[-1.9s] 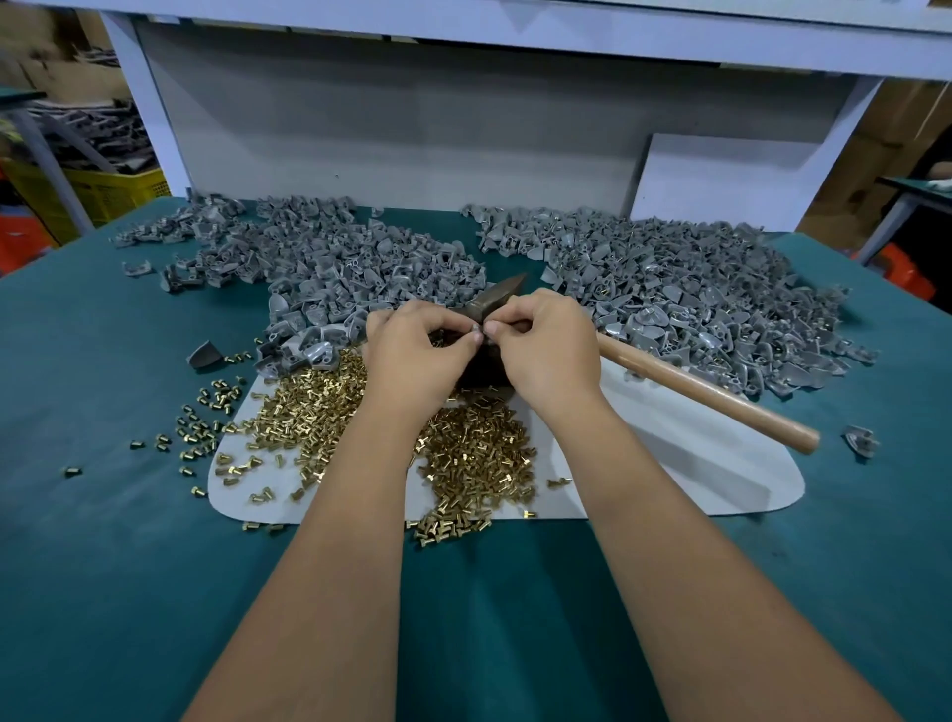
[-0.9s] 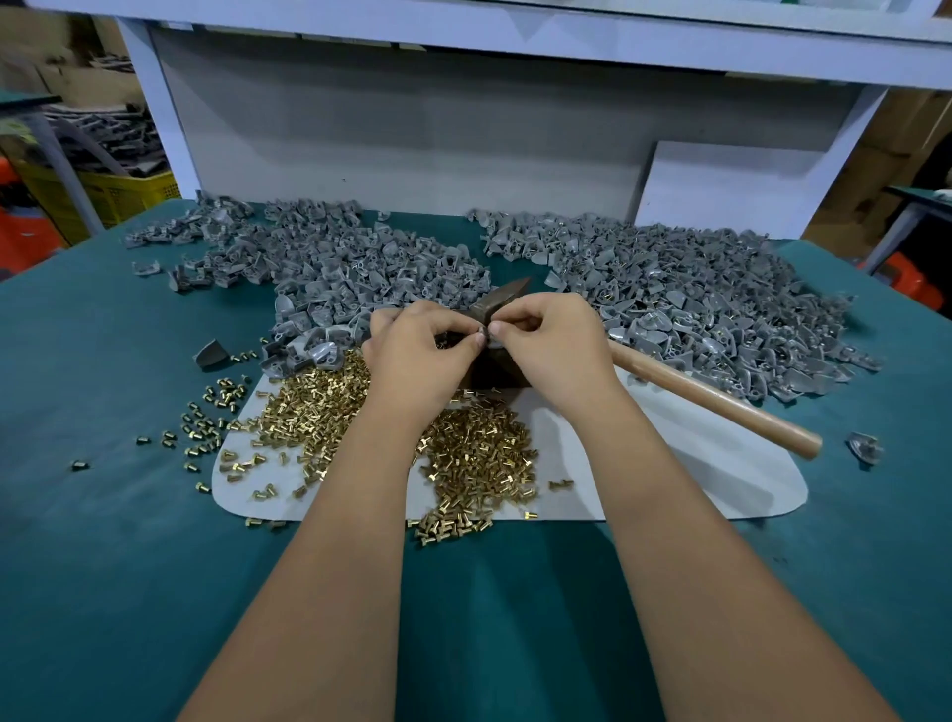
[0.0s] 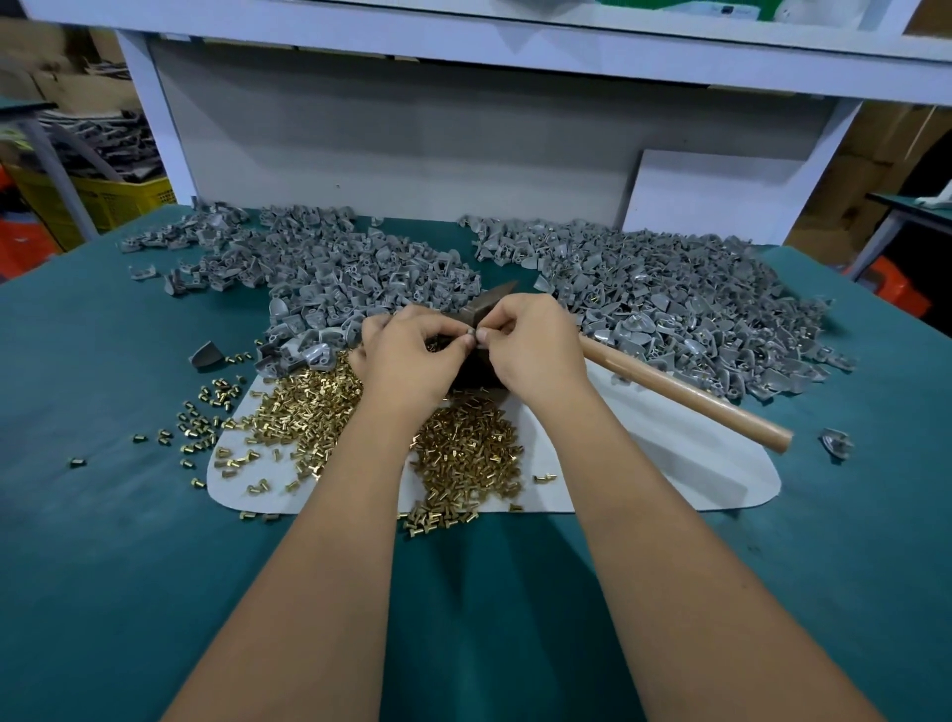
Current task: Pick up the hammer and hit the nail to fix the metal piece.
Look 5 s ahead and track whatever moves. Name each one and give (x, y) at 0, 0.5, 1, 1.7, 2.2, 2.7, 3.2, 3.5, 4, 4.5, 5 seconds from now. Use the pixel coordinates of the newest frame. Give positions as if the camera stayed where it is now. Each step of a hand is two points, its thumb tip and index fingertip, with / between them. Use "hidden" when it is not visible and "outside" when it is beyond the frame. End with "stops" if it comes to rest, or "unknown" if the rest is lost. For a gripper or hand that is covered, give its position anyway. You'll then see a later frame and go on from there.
hammer with wooden handle: (613, 359) (611, 369) (639, 347) (638, 349) (616, 365) (612, 373) (629, 377) (617, 397) stops
small grey metal piece with brass rivet: (476, 336) (485, 340) (484, 340) (485, 337) (485, 338) (483, 338) (479, 323) (481, 322) (492, 329) (502, 327) (512, 335)
left hand: (473, 328)/(474, 332) (475, 331)/(474, 336) (481, 332)/(474, 341) (479, 334)/(475, 344) (478, 334)/(472, 342) (478, 332)/(471, 347) (466, 317)/(470, 325) (473, 316)/(478, 322) (486, 324)/(490, 317) (504, 338)/(509, 317) (510, 341)/(515, 319)
right hand: (477, 327)/(471, 335) (570, 354)/(589, 372) (612, 346)/(600, 275) (618, 375)/(599, 299) (599, 379)/(574, 303) (597, 387)/(571, 307) (611, 367)/(610, 311) (592, 377)/(584, 361) (566, 336)/(567, 331) (518, 300)/(498, 341) (535, 314)/(514, 351)

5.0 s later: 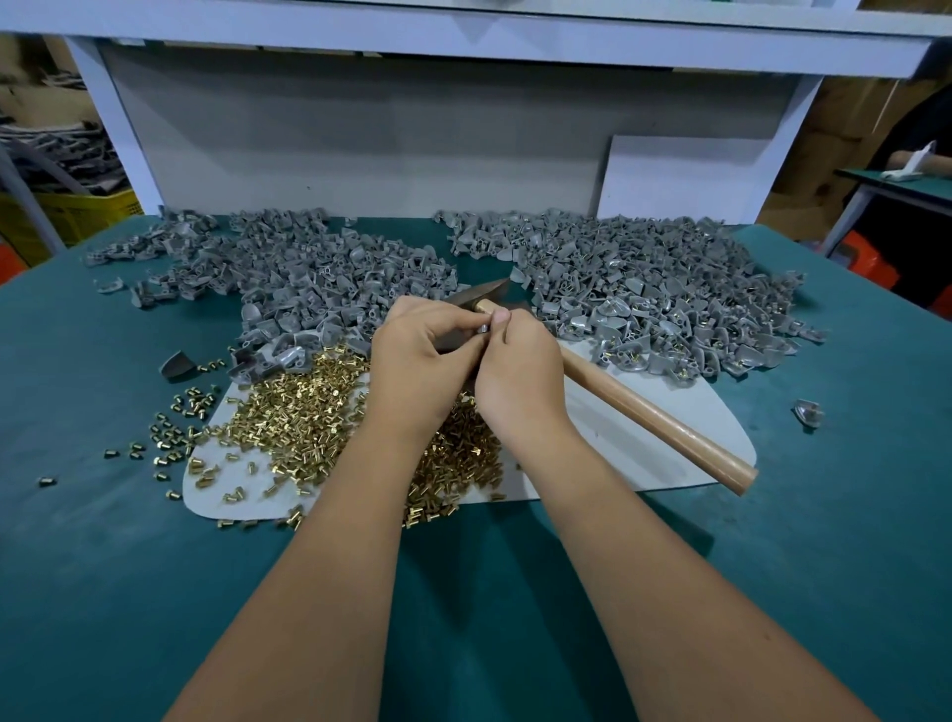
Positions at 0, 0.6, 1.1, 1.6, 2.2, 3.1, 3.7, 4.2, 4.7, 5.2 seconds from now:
hammer with wooden handle: (592, 378) (592, 378) (588, 372) (612, 343) (616, 309) (612, 348) (606, 355) (608, 382) (595, 374) (601, 377)
small grey metal piece with brass rivet: (485, 326) (476, 318) (456, 325) (461, 329) (460, 327) (460, 328) (460, 329) (452, 325) (460, 319) (505, 354)
left hand: (484, 331)/(486, 310) (474, 327)/(485, 304) (449, 322)/(451, 319) (449, 324)/(451, 323) (447, 324)/(445, 330) (447, 323)/(447, 330) (446, 325)/(449, 332) (434, 320)/(449, 334) (445, 315)/(453, 328) (500, 363)/(515, 350)
right hand: (506, 303)/(488, 342) (497, 286)/(476, 332) (533, 343)/(552, 368) (564, 320)/(540, 262) (569, 279)/(549, 208) (571, 340)/(534, 264) (569, 329)/(553, 267) (571, 353)/(562, 340) (527, 286)/(521, 290) (517, 323)/(488, 346)

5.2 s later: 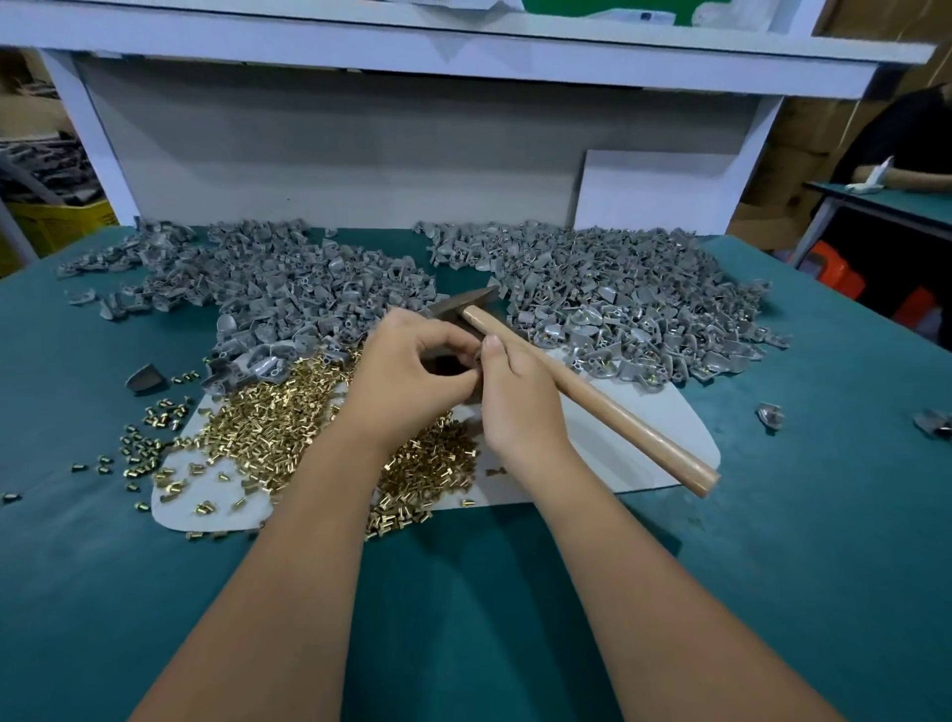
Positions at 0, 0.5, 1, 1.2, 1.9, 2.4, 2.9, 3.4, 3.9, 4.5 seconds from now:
hammer with wooden handle: (570, 384) (570, 384) (570, 384) (567, 377) (564, 335) (558, 337) (556, 357) (563, 378) stops
small grey metal piece with brass rivet: (478, 362) (477, 366) (424, 335) (422, 339) (427, 339) (427, 338) (426, 338) (421, 331) (436, 328) hidden
left hand: (473, 370)/(486, 358) (479, 366)/(489, 354) (415, 328)/(417, 327) (412, 326)/(414, 324) (419, 327)/(411, 337) (416, 330)/(410, 340) (417, 329)/(411, 339) (406, 322)/(413, 341) (419, 320)/(431, 335) (432, 320)/(451, 319)
right hand: (489, 331)/(462, 354) (492, 333)/(477, 366) (530, 316)/(555, 325) (531, 360)/(543, 370) (528, 318)/(509, 271) (534, 347)/(518, 292) (523, 342)/(503, 293) (538, 346)/(531, 349) (472, 318)/(469, 283) (713, 289)/(734, 264)

